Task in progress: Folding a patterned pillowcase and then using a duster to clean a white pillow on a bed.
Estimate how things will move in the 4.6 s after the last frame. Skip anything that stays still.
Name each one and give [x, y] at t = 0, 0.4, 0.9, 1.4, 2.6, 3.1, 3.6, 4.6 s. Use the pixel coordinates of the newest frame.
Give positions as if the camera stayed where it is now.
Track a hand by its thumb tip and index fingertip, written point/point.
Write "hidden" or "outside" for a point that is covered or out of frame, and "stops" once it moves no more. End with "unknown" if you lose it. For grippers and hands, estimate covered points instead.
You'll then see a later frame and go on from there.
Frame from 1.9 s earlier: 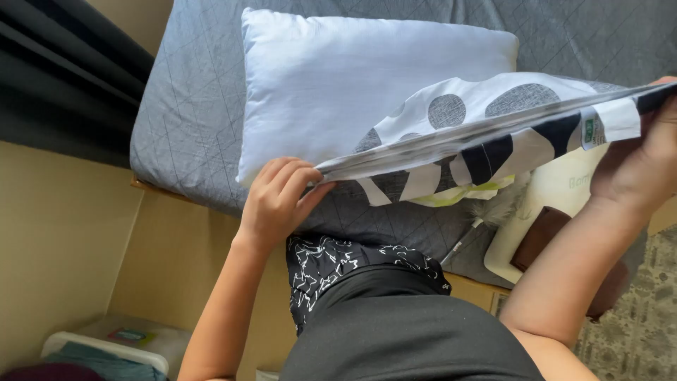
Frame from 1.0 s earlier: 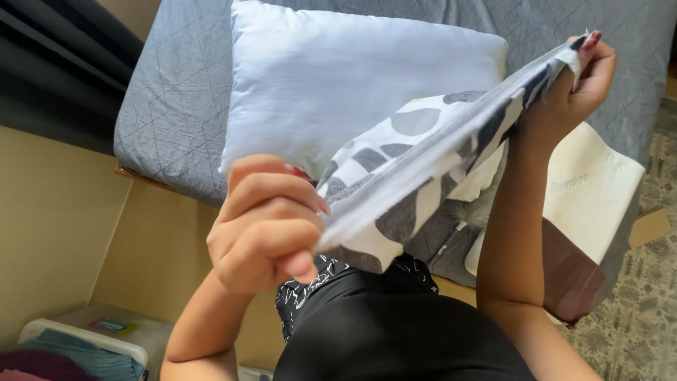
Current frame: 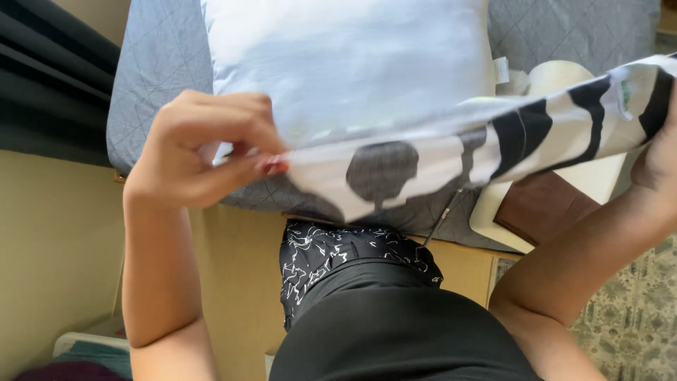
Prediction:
patterned pillowcase: [460, 150] [429, 142] [407, 158] [389, 142] [380, 136] [377, 143] [408, 129] [370, 82]
left hand: [280, 162]/[277, 159] [293, 125]/[278, 124] [256, 233]/[267, 222] [260, 102]/[253, 98] [368, 74]/[361, 26] [346, 71]/[347, 44] [299, 162]/[315, 171] [144, 43]/[158, 63]
right hand: outside/[659, 70] [624, 44]/[616, 54] [553, 73]/[544, 83] [562, 73]/[548, 87] [401, 66]/[417, 22] [380, 68]/[384, 65] [488, 11]/[499, 20] [619, 12]/[624, 20]

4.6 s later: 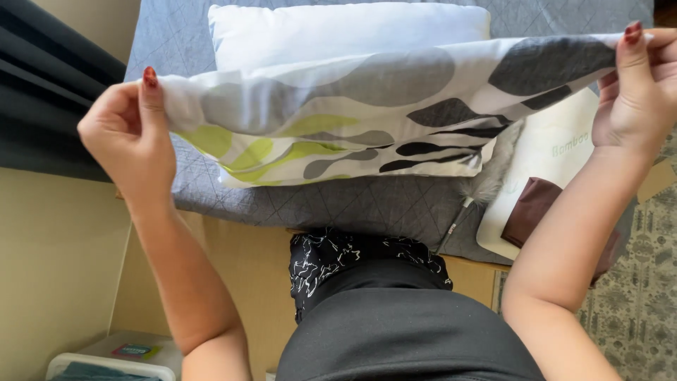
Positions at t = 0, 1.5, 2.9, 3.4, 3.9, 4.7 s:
patterned pillowcase: [381, 111] [355, 14] [352, 129] [347, 123] [352, 131] [346, 117]
left hand: [150, 77]/[163, 95] [30, 54]/[64, 70] [235, 86]/[232, 104] [229, 78]/[224, 80] [244, 74]/[238, 75] [343, 108]/[329, 80]
right hand: [630, 42]/[634, 50] [625, 45]/[615, 56] [461, 58]/[464, 63] [463, 65]/[471, 64] [452, 67]/[459, 61] [385, 103]/[392, 79]

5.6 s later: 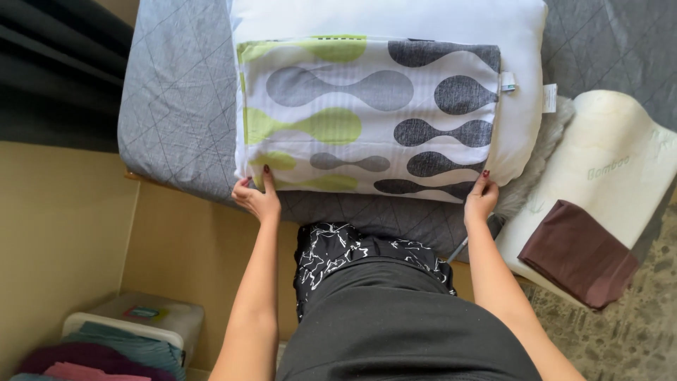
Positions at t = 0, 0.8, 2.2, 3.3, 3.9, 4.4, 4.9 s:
patterned pillowcase: [368, 116] [365, 132] [377, 78] [371, 83] [371, 77] [368, 85] [362, 85]
left hand: [268, 172]/[248, 179] [244, 206]/[244, 201] [317, 128]/[300, 100] [359, 96]/[350, 62] [352, 47]/[347, 12] [291, 26]/[278, 4] [228, 117]/[228, 110]
right hand: [482, 173]/[481, 185] [485, 195]/[484, 188] [446, 135]/[459, 115] [402, 104]/[411, 72] [375, 66]/[387, 26] [450, 42]/[471, 17] [494, 95]/[513, 79]

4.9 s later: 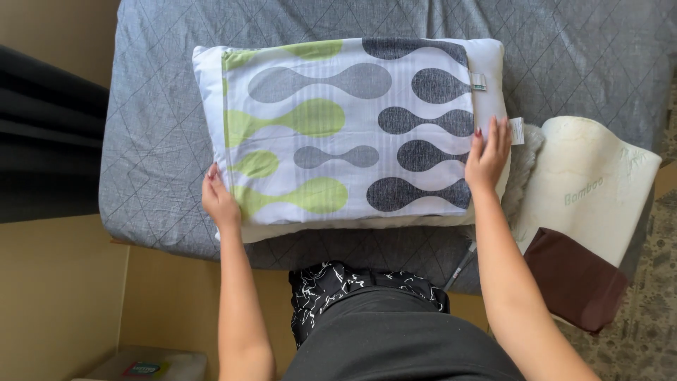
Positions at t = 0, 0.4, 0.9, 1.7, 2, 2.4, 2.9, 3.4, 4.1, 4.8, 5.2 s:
patterned pillowcase: [347, 129] [349, 124] [356, 129] [362, 131] [365, 133] [349, 128] outside [352, 173] [359, 168] [356, 152] [348, 147]
left hand: [215, 176]/[215, 167] [230, 201]/[218, 205] [247, 206]/[235, 209] [325, 206]/[334, 203] [333, 211]/[338, 202] [288, 212]/[299, 205] [126, 81]/[140, 41] [276, 226]/[280, 218] [271, 145]/[275, 145] [268, 128]/[260, 123] [265, 196]/[262, 192]
right hand: [478, 133]/[494, 116] [470, 197]/[490, 184] [452, 209]/[477, 201] [306, 51]/[312, 32] [315, 70]/[333, 53] [339, 17]/[347, 16] outside [438, 220]/[435, 212] [455, 130]/[449, 129] [443, 105]/[447, 96] [446, 168]/[445, 162]

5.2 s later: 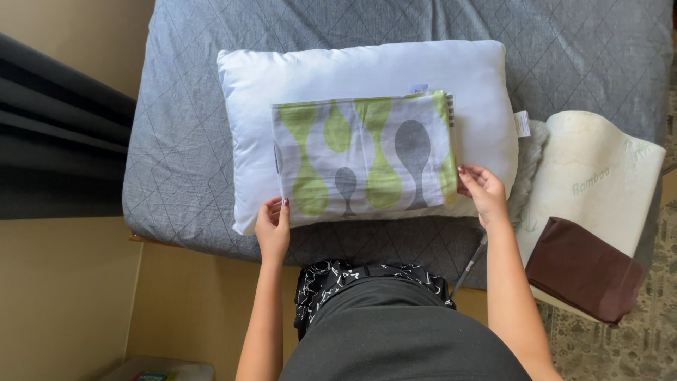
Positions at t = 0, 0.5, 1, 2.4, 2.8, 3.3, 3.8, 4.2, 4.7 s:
patterned pillowcase: [365, 155] [364, 163] [376, 170] [371, 169] [371, 170] [369, 162] [367, 174] [371, 176] [391, 127]
left hand: [286, 202]/[283, 198] [291, 232]/[282, 226] [296, 242]/[282, 224] [280, 122]/[276, 117] [281, 135]/[274, 136] [354, 138]/[339, 110] [292, 146]/[262, 134] [286, 144]/[284, 145] [252, 149]/[247, 139]
right hand: [463, 172]/[462, 166] [452, 221]/[455, 194] [470, 219]/[473, 201] [453, 108]/[456, 110] [453, 110]/[456, 106] [373, 151]/[378, 120] [440, 127]/[463, 106] [450, 127]/[460, 107] unknown

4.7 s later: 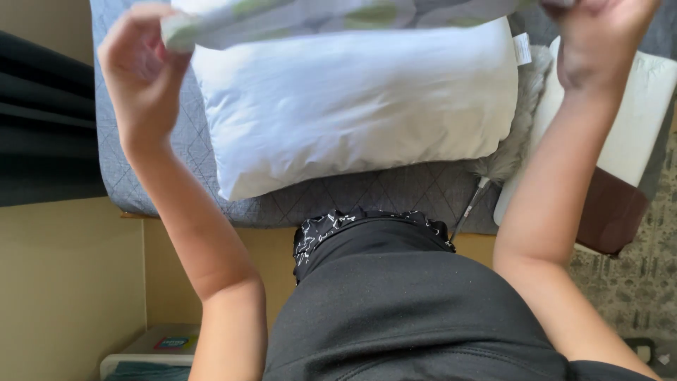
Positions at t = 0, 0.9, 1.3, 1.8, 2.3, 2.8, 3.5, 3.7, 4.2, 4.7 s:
patterned pillowcase: [354, 15] [350, 76] [353, 74] [366, 78] [363, 75] [419, 61] [376, 30] [365, 92] stops
left hand: [199, 41]/[191, 27] [331, 114]/[319, 82] [275, 83]/[242, 48] [327, 8]/outside [356, 9]/[339, 6] outside/[338, 6] [297, 93]/[286, 93] [307, 144]/[300, 144] [320, 81]/[308, 88] [312, 81]/[300, 85]

